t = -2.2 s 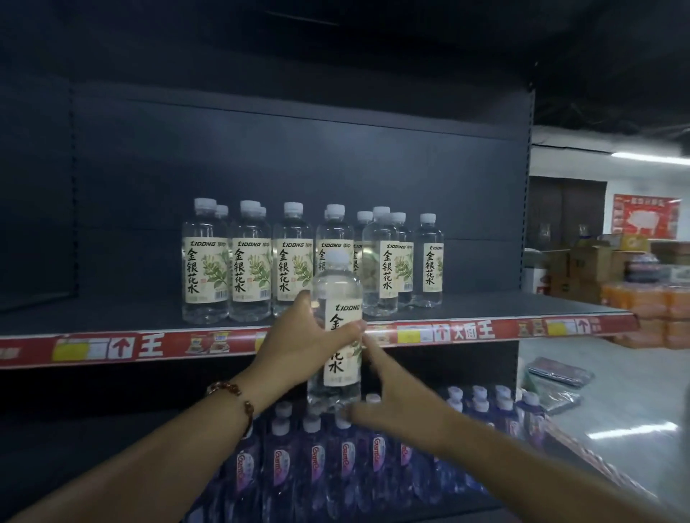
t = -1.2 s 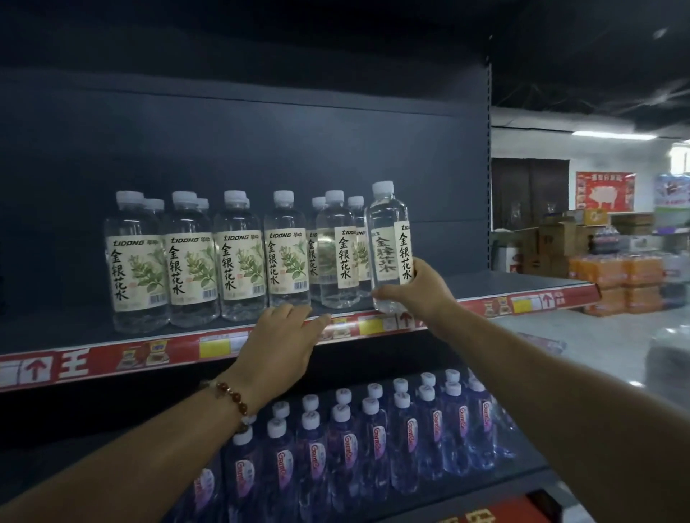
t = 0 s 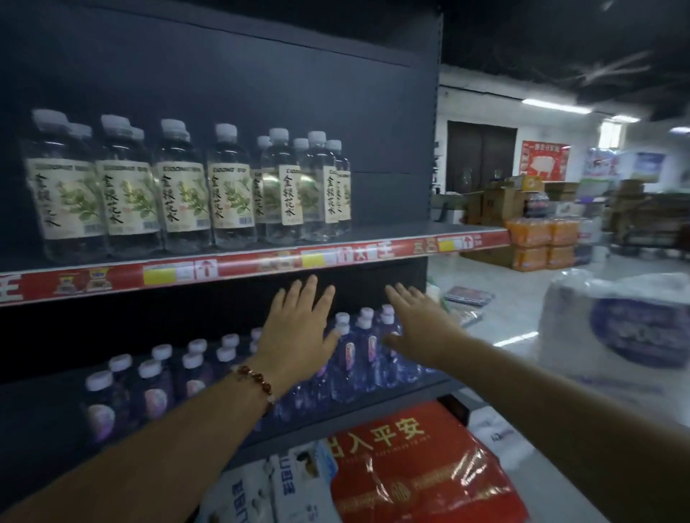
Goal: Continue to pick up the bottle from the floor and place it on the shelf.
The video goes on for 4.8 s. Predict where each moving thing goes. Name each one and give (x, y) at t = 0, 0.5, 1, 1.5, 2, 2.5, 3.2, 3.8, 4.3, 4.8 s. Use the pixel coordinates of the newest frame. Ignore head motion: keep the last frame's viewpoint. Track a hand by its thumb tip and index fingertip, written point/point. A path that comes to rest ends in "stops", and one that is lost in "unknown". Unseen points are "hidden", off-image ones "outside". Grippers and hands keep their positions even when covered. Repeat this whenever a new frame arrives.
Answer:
clear bottle with cream floral label: hidden outside outside outside outside outside outside outside (355, 520) (353, 354)
clear bottle with cream floral label: hidden outside outside outside outside outside outside outside outside (249, 328)
left hand: (341, 323)/(331, 278) outside/(498, 497) outside outside (471, 518)/(464, 499) outside (301, 481)/(311, 503) (279, 476)/(277, 491) (308, 496)/(311, 495) (294, 318)/(276, 286)
right hand: (379, 331)/(388, 279) outside/(571, 519) outside outside (497, 504)/(510, 511) (395, 516)/outside outside (351, 516)/outside (359, 514)/outside (344, 387)/(327, 371)

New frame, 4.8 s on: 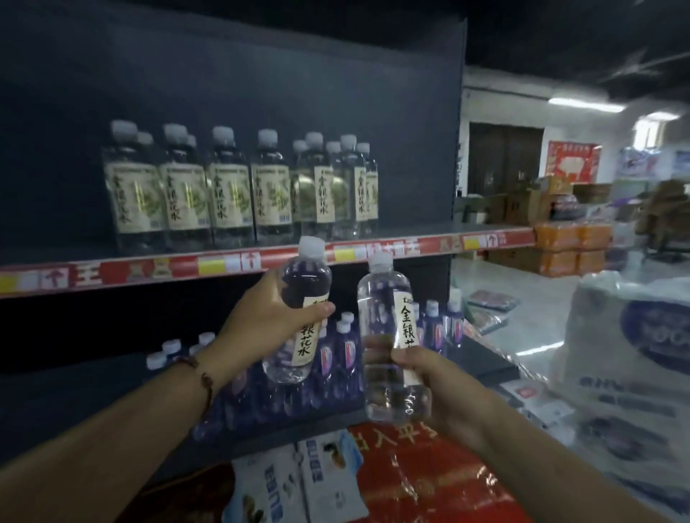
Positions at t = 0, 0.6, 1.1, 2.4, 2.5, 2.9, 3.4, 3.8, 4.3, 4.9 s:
clear bottle with cream floral label: (390, 336) (411, 228) (397, 190) (386, 190) stops
clear bottle with cream floral label: (296, 313) (302, 287) (305, 279) (311, 278) (312, 276) (329, 269) (402, 253) (420, 256) (442, 223) (426, 190)
left hand: (336, 304)/(319, 277) (337, 286)/(319, 249) (340, 269)/(329, 261) (337, 256)/(313, 247) (339, 250)/(308, 246) (358, 244)/(333, 259) (408, 201)/(399, 240) (389, 225)/(383, 249) (357, 256)/(365, 250) (357, 255)/(366, 247)
right hand: (384, 363)/(365, 354) (395, 241)/(393, 240) (380, 208)/(389, 201) (368, 219)/(398, 193) (354, 242)/(375, 203) (313, 297)/(342, 279) (386, 284)/(396, 278) (420, 279)/(424, 267) (441, 240)/(433, 244) (411, 208)/(434, 200)

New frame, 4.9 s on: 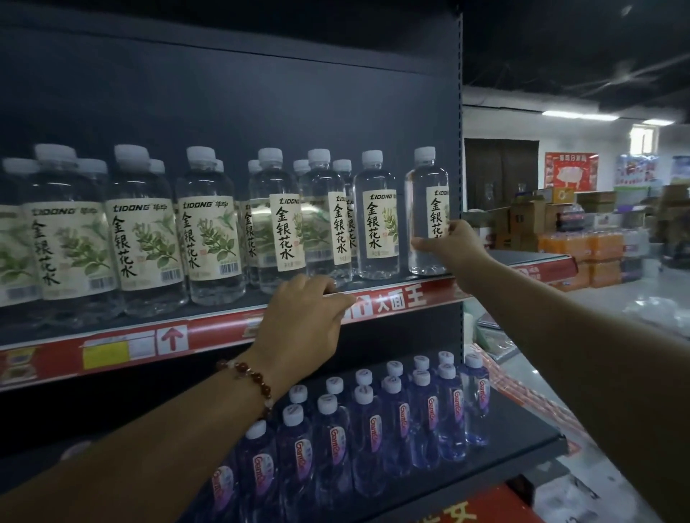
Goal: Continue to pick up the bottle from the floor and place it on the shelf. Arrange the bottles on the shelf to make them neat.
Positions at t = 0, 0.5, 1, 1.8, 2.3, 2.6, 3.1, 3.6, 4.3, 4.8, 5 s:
clear bottle with cream floral label: (428, 213) (414, 215) (421, 207) stops
clear bottle with cream floral label: (67, 239) (67, 239) (67, 239) (67, 239) (67, 231) (67, 232) (59, 220) stops
clear bottle with cream floral label: (141, 234) (141, 234) (141, 234) (141, 234) (141, 234) (141, 234) (131, 216) (137, 223) (121, 203) stops
left hand: (338, 311)/(350, 299) (332, 317)/(348, 302) (281, 359)/(276, 288) outside outside outside outside/(7, 132) (33, 180)/(59, 145) (17, 160)/(30, 169) (36, 109)/(65, 113) (119, 135)/(144, 132)
right hand: (409, 239)/(440, 226) (406, 240)/(437, 230) (353, 358)/(361, 269) (4, 136)/(26, 107) (30, 149)/(58, 160) (48, 150)/(55, 162) (69, 136)/(92, 153) (120, 167)/(109, 167) (86, 173)/(87, 177) (131, 128)/(143, 146) (179, 158)/(186, 163)

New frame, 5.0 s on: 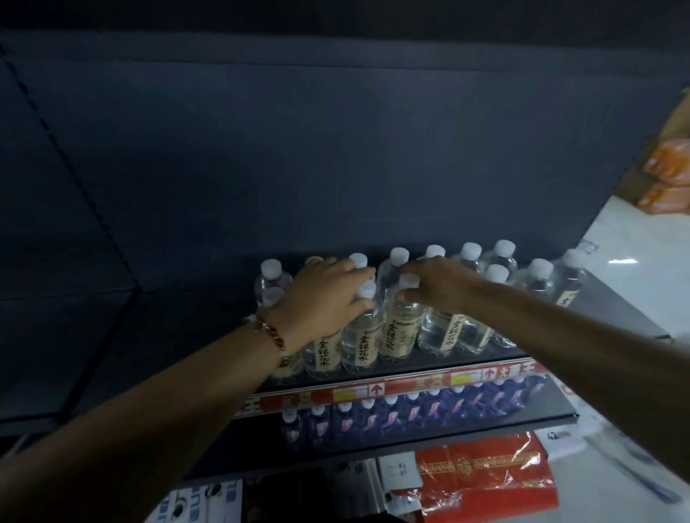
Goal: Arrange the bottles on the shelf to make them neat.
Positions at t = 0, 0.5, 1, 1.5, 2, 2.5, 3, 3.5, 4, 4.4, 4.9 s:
clear bottle with cream floral label: (529, 291) (529, 291) (529, 291) (529, 291) (529, 291) (529, 291) (529, 291) (529, 291) (529, 291) (529, 291) (522, 308)
left hand: (373, 298)/(374, 267) (377, 300)/(377, 288) (410, 310)/(403, 263) (414, 323)/(411, 275) (415, 322)/(411, 275) (452, 309)/(468, 266) (457, 313)/(453, 267) (460, 311)/(456, 264) (495, 313)/(492, 260) (492, 316)/(490, 267) (503, 314)/(494, 259)
right hand: (400, 295)/(400, 289) (407, 299)/(390, 282) (396, 265)/(390, 261) (460, 292)/(445, 272) (455, 292)/(442, 269) (500, 284)/(483, 273) (494, 285)/(482, 278) (468, 258)/(465, 248) (478, 265)/(461, 247) (521, 259)/(504, 245) (538, 284)/(519, 273)

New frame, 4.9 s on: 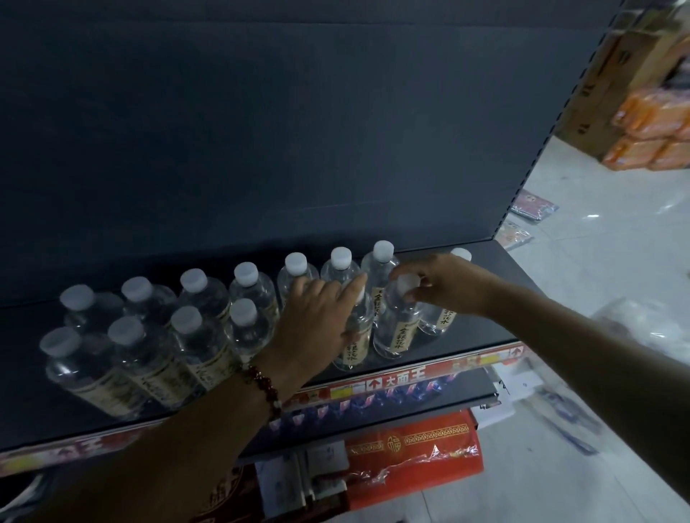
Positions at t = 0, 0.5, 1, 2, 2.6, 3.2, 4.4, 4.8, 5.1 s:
clear bottle with cream floral label: (398, 318) (384, 322) stops
clear bottle with cream floral label: (442, 302) (442, 302) (442, 302) (451, 299) (432, 313) (417, 306) stops
left hand: (365, 333)/(359, 268) (383, 319)/(378, 266) (398, 318)/(399, 277) (403, 324)/(399, 281) (410, 329)/(400, 279) (437, 468)/(423, 403) (430, 388)/(429, 357) stops
right hand: (408, 295)/(392, 280) (382, 271)/(379, 252) (381, 262)/(377, 250) (447, 279)/(449, 270) (440, 293)/(435, 261) (492, 447)/(494, 391) (433, 386)/(442, 372) (436, 396)/(444, 378) (441, 394)/(453, 366)

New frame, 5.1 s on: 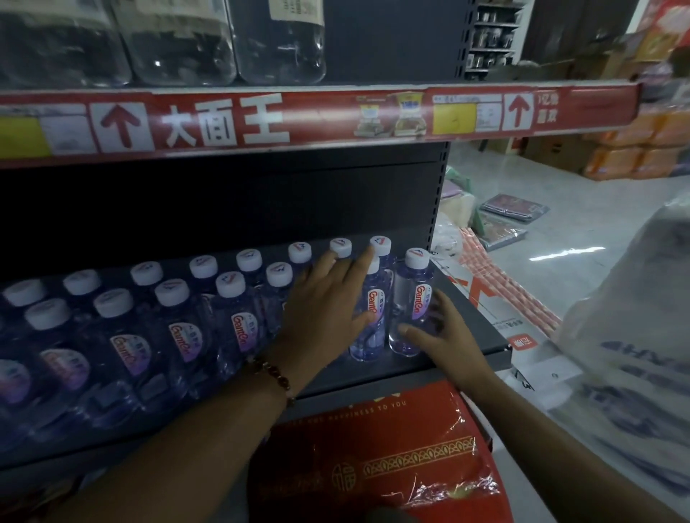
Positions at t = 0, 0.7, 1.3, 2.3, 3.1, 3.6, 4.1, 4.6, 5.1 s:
left hand: (376, 317)/(367, 245) (339, 274)/(335, 264) (346, 280)/(338, 262) (337, 307)/(324, 257) (295, 284)/(305, 271) (251, 288)/(252, 260) (242, 292)/(248, 282) (181, 299)/(190, 281) (191, 304)/(198, 288)
right hand: (397, 328)/(421, 290) (374, 275)/(362, 252) (378, 277)/(367, 262) (400, 252)/(391, 242) (335, 291)/(326, 267) (300, 299)/(283, 263) (254, 302)/(241, 281) (234, 309)/(240, 293) (249, 284)/(254, 261)

